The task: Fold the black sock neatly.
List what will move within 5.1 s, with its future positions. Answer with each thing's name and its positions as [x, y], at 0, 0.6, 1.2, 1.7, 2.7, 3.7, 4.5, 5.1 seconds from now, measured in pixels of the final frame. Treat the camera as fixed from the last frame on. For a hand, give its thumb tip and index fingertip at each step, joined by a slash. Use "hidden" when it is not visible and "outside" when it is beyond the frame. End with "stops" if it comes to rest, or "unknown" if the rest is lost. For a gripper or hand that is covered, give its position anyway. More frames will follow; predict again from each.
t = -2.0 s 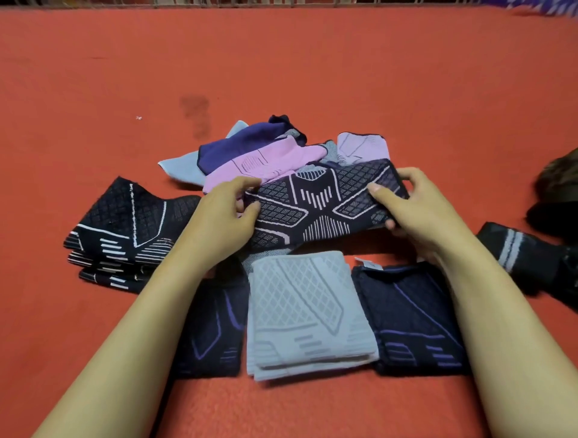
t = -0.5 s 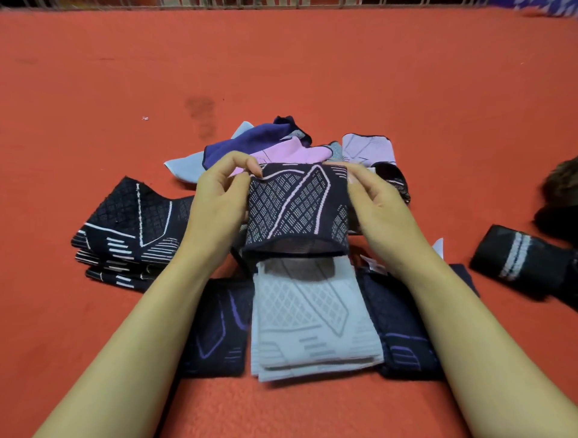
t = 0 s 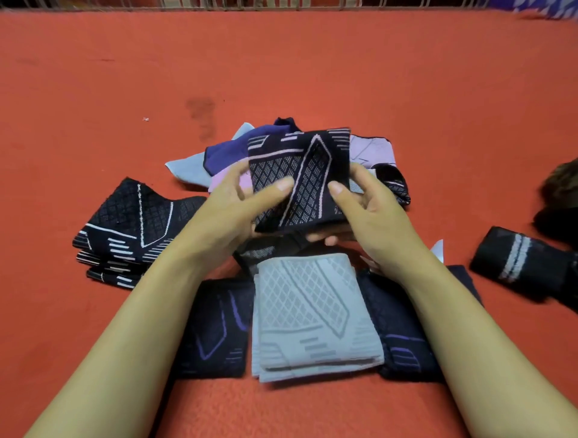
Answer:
black sock with pink pattern: [300, 181] [296, 229] [143, 294] [54, 343] [49, 333] stops
black patterned sock with pink lining: hidden hidden [271, 197] [271, 197] [278, 192] [321, 188] [324, 203] [319, 212]
left hand: [289, 186]/[285, 163] [256, 218]/[284, 203] [151, 243]/[163, 238] [57, 307]/[89, 290] [271, 197]/[257, 184] [304, 194]/[317, 193] [329, 224]/[344, 217] [289, 219]/[323, 199]
right hand: [332, 185]/[321, 172] [330, 212]/[312, 201] [291, 253]/[266, 247] [282, 262]/[263, 265] [283, 260]/[263, 266] [343, 191]/[327, 184] [346, 211]/[345, 192] [349, 214]/[322, 183]

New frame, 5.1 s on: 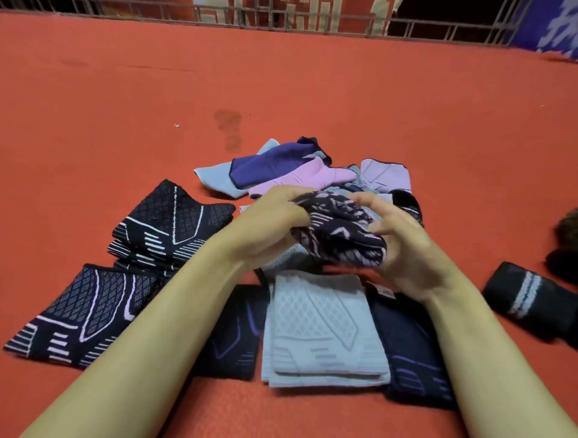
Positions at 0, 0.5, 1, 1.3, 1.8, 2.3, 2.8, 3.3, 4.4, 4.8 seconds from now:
black patterned sock with pink lining: [339, 230] [352, 230] [364, 230] [337, 227] [328, 214] [337, 206] [343, 201] [351, 200] [330, 193] [326, 197]

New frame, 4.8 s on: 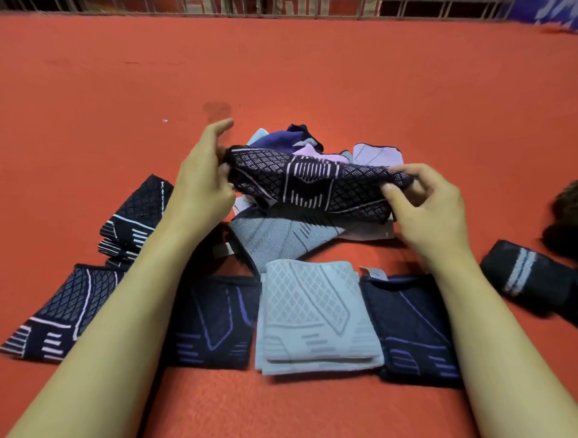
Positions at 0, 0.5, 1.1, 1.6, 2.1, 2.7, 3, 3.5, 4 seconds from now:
black patterned sock with pink lining: [313, 183] [325, 179] [328, 203] [332, 187] [342, 193] [347, 204] [335, 218] [325, 197] [324, 178]
left hand: [222, 167]/[233, 119] [238, 172]/[245, 127] [274, 198]/[267, 172] [273, 176]/[286, 175] [300, 192]/[310, 186] [291, 203]/[315, 198] [283, 206]/[293, 200] [303, 189]/[296, 145] [307, 204]/[309, 174]
right hand: [385, 186]/[386, 175] [401, 171]/[409, 165] [410, 161]/[372, 177] [391, 168]/[387, 160] [358, 194]/[349, 188] [362, 210]/[352, 189] [358, 198]/[362, 196] [352, 199]/[340, 214] [356, 201]/[350, 181]

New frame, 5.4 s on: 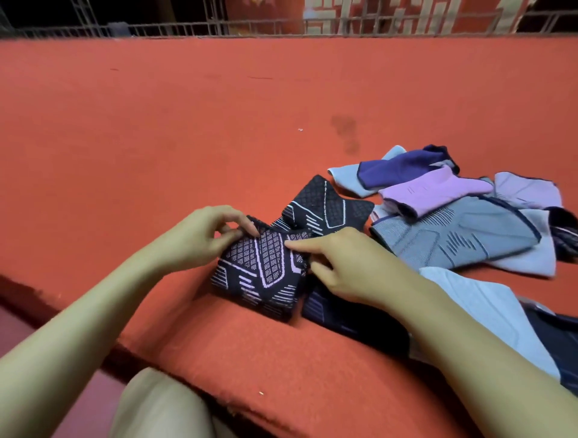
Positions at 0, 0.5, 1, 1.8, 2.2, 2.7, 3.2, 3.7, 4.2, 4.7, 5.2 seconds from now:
black patterned sock with pink lining: [262, 266] [273, 270] [283, 253] stops
black patterned sock with pink lining: [432, 191] [432, 191] [451, 186] [467, 193] [466, 196] [459, 213] [465, 216] [464, 208] [469, 209] [465, 220] [461, 192]
left hand: [241, 232]/[256, 236] [272, 224]/[292, 233] [414, 216]/[417, 207] [452, 217]/[448, 213] [436, 188]/[452, 189] [445, 230]/[431, 221] [478, 196]/[481, 215] [446, 176]/[460, 205] [449, 220]/[447, 212] [447, 182]/[456, 194] [424, 164]/[440, 172]
right hand: [311, 257]/[276, 234] [378, 214]/[349, 214] [458, 226]/[442, 215] [466, 200]/[462, 206] [482, 198]/[463, 191] [467, 208]/[471, 200] [480, 226]/[459, 202] [459, 220]/[448, 198] [476, 223]/[494, 194] [464, 240]/[444, 210] [504, 186]/[478, 184]

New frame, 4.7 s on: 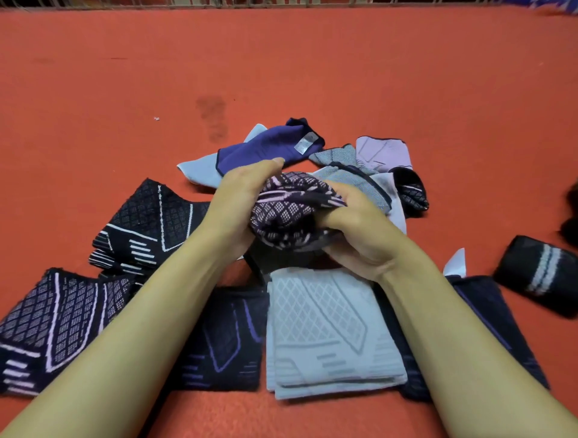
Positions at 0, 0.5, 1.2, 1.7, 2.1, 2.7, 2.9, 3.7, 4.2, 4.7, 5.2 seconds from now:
black patterned sock with pink lining: [294, 210] [292, 175] [318, 178] [330, 181] [332, 183] [299, 180] [295, 182] [319, 187] [315, 189] [318, 188] [313, 176]
left hand: [283, 164]/[292, 176] [255, 146]/[279, 152] [234, 132]/[251, 155] [269, 164]/[260, 138] [278, 186]/[279, 176] [251, 138]/[241, 146] [260, 142]/[254, 147] [296, 180]/[288, 138] [283, 171]/[297, 149] [261, 174]/[286, 164] [290, 187]/[284, 172]
right hand: [303, 230]/[277, 201] [328, 161]/[315, 160] [366, 141]/[368, 183] [383, 153]/[374, 158] [385, 151]/[378, 171] [367, 155]/[372, 162] [332, 187]/[352, 169] [339, 165]/[327, 159] [343, 170]/[332, 148] [360, 156]/[339, 144] [332, 189]/[329, 162]

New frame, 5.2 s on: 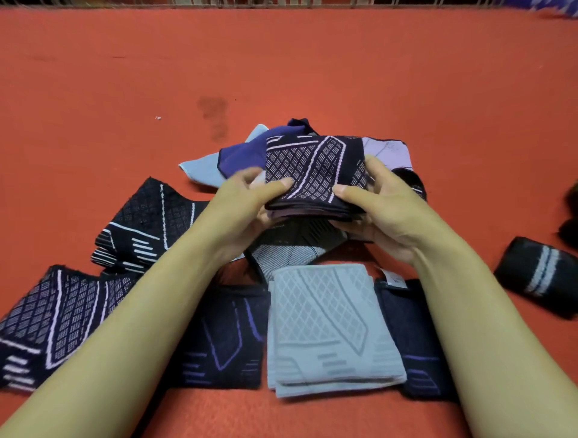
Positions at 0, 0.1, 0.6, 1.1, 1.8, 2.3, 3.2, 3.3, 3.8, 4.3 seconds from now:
black patterned sock with pink lining: [316, 176] [316, 179] [323, 156] [258, 202] [92, 292] [82, 311] [70, 331] [75, 331] [22, 318] [22, 318]
left hand: [292, 186]/[287, 171] [306, 202]/[315, 193] [287, 186]/[298, 185] [206, 209]/[227, 185] [26, 264]/[39, 253] [15, 286]/[44, 281] [53, 291]/[71, 290] [47, 281]/[71, 281] [224, 234]/[241, 222] [254, 240]/[292, 223]
right hand: [334, 189]/[332, 162] [337, 189]/[334, 160] [337, 189]/[335, 178] [295, 202]/[284, 184] [150, 283]/[80, 275] [127, 307]/[89, 302] [80, 366]/[66, 351] [139, 312]/[126, 306] [315, 232]/[299, 227] [312, 232]/[307, 221]

